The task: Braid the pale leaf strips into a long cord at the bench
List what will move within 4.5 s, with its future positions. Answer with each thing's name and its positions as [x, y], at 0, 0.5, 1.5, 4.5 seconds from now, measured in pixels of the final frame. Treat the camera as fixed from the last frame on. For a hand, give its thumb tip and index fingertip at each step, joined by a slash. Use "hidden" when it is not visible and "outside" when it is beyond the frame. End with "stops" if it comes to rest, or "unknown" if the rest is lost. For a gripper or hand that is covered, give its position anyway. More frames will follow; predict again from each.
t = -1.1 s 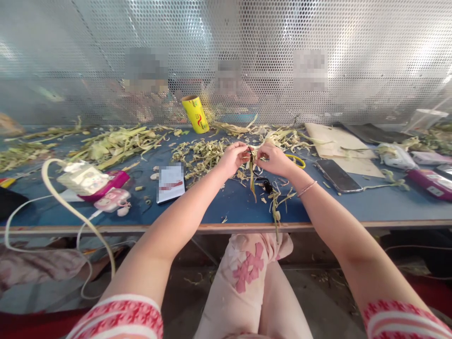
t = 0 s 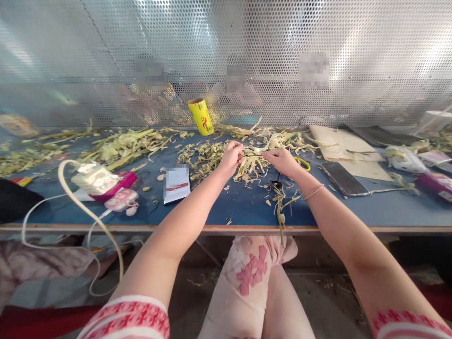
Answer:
scissors with red and yellow handles: [299, 165] [299, 165] [299, 165] [288, 156]
left hand: [243, 146]/[240, 148] [246, 145]/[241, 150] [251, 160]/[252, 161] unknown
right hand: [258, 152]/[277, 161] [252, 164]/[267, 171] [259, 162]/[263, 160] [286, 156]/[292, 152]

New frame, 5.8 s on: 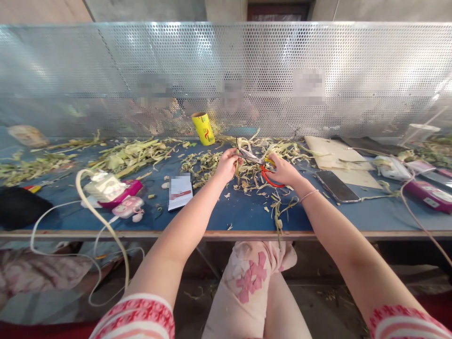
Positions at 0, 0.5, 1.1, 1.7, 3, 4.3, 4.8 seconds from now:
left hand: [238, 157]/[237, 149] [239, 156]/[237, 149] [240, 156]/[240, 149] [238, 152]/[235, 148] [247, 157]/[245, 156] [246, 156]/[244, 153] [244, 155]/[243, 151]

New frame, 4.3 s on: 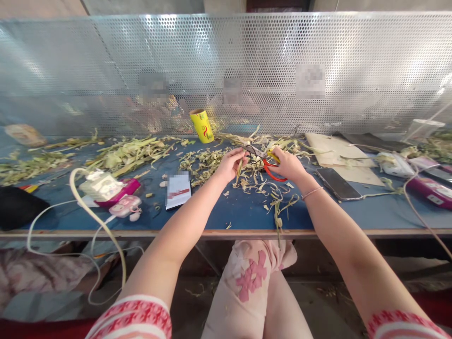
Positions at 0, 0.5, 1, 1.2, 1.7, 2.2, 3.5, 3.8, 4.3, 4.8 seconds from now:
bunch of pale leaf strips: [243, 155] [242, 156] [232, 143] [232, 141] [241, 147] stops
left hand: [246, 153]/[243, 150] [243, 152]/[243, 148] [234, 150]/[233, 148] [235, 151]/[235, 149] [239, 154]/[242, 153] stops

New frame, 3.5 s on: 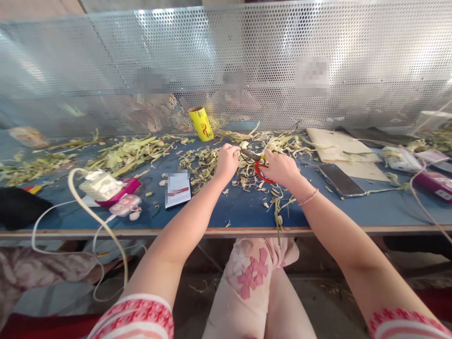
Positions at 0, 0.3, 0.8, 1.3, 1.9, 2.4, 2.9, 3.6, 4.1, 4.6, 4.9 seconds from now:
bunch of pale leaf strips: [242, 146] [241, 146] [241, 145] [241, 145] [241, 147] [242, 147] [244, 149] [244, 149] [238, 142] [242, 143] [254, 150]
scissors with red and yellow handles: [259, 160] [259, 160] [260, 160] [259, 160] [257, 161] [258, 161] [258, 161] [258, 161] [274, 158] [284, 169] [297, 171]
left hand: [235, 152]/[243, 151] [232, 152]/[239, 150] [233, 152]/[239, 149] [234, 151]/[241, 150] [234, 152]/[242, 150] [233, 152]/[242, 150] [236, 152]/[244, 150] [236, 153]/[245, 151] [234, 150]/[236, 145] [239, 147]/[243, 149] [249, 151]/[253, 152]
right hand: [261, 166]/[266, 158] [262, 165]/[268, 158] [262, 165]/[269, 155] [261, 164]/[269, 156] [262, 166]/[267, 159] [262, 166]/[268, 157] [262, 166]/[269, 153] [262, 166]/[268, 158] [275, 158]/[284, 153] [280, 160]/[280, 153] [260, 156]/[259, 150]

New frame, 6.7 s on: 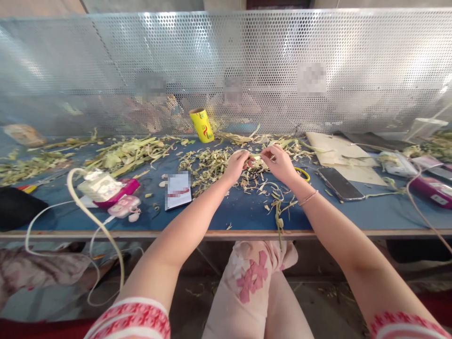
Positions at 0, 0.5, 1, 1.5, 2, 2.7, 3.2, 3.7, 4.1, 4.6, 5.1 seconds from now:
left hand: [249, 150]/[254, 161] [252, 153]/[250, 165] [255, 155]/[254, 162] [255, 156]/[256, 160] [252, 158]/[254, 160] [253, 153]/[254, 158] [256, 155]/[257, 162] [257, 155]/[257, 165] [259, 163]/[259, 171] [262, 167]/[260, 170] [263, 169]/[264, 167]
right hand: [263, 157]/[262, 157] [265, 154]/[263, 152] [266, 151]/[266, 157] [270, 151]/[274, 155] [261, 161]/[259, 162] [257, 169]/[252, 169] [267, 151]/[261, 151] [270, 160]/[255, 158] [264, 158]/[257, 158] [263, 154]/[263, 154] [262, 154]/[262, 154]

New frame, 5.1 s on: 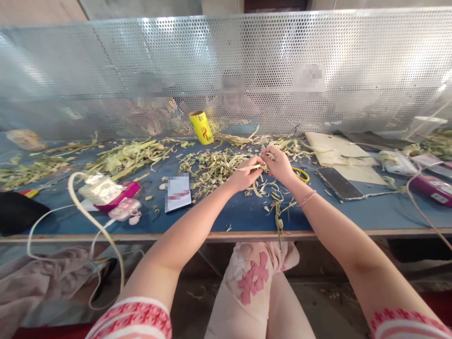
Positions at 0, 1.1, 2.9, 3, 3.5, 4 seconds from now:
left hand: [262, 170]/[263, 168] [263, 169]/[259, 166] [260, 176]/[263, 175] [259, 175]/[261, 175] [260, 159]/[257, 169] [253, 151]/[250, 160]
right hand: [261, 155]/[261, 155] [264, 152]/[261, 152] [255, 168]/[245, 162] [255, 169]/[245, 162] [258, 162]/[255, 158] [271, 160]/[264, 155]

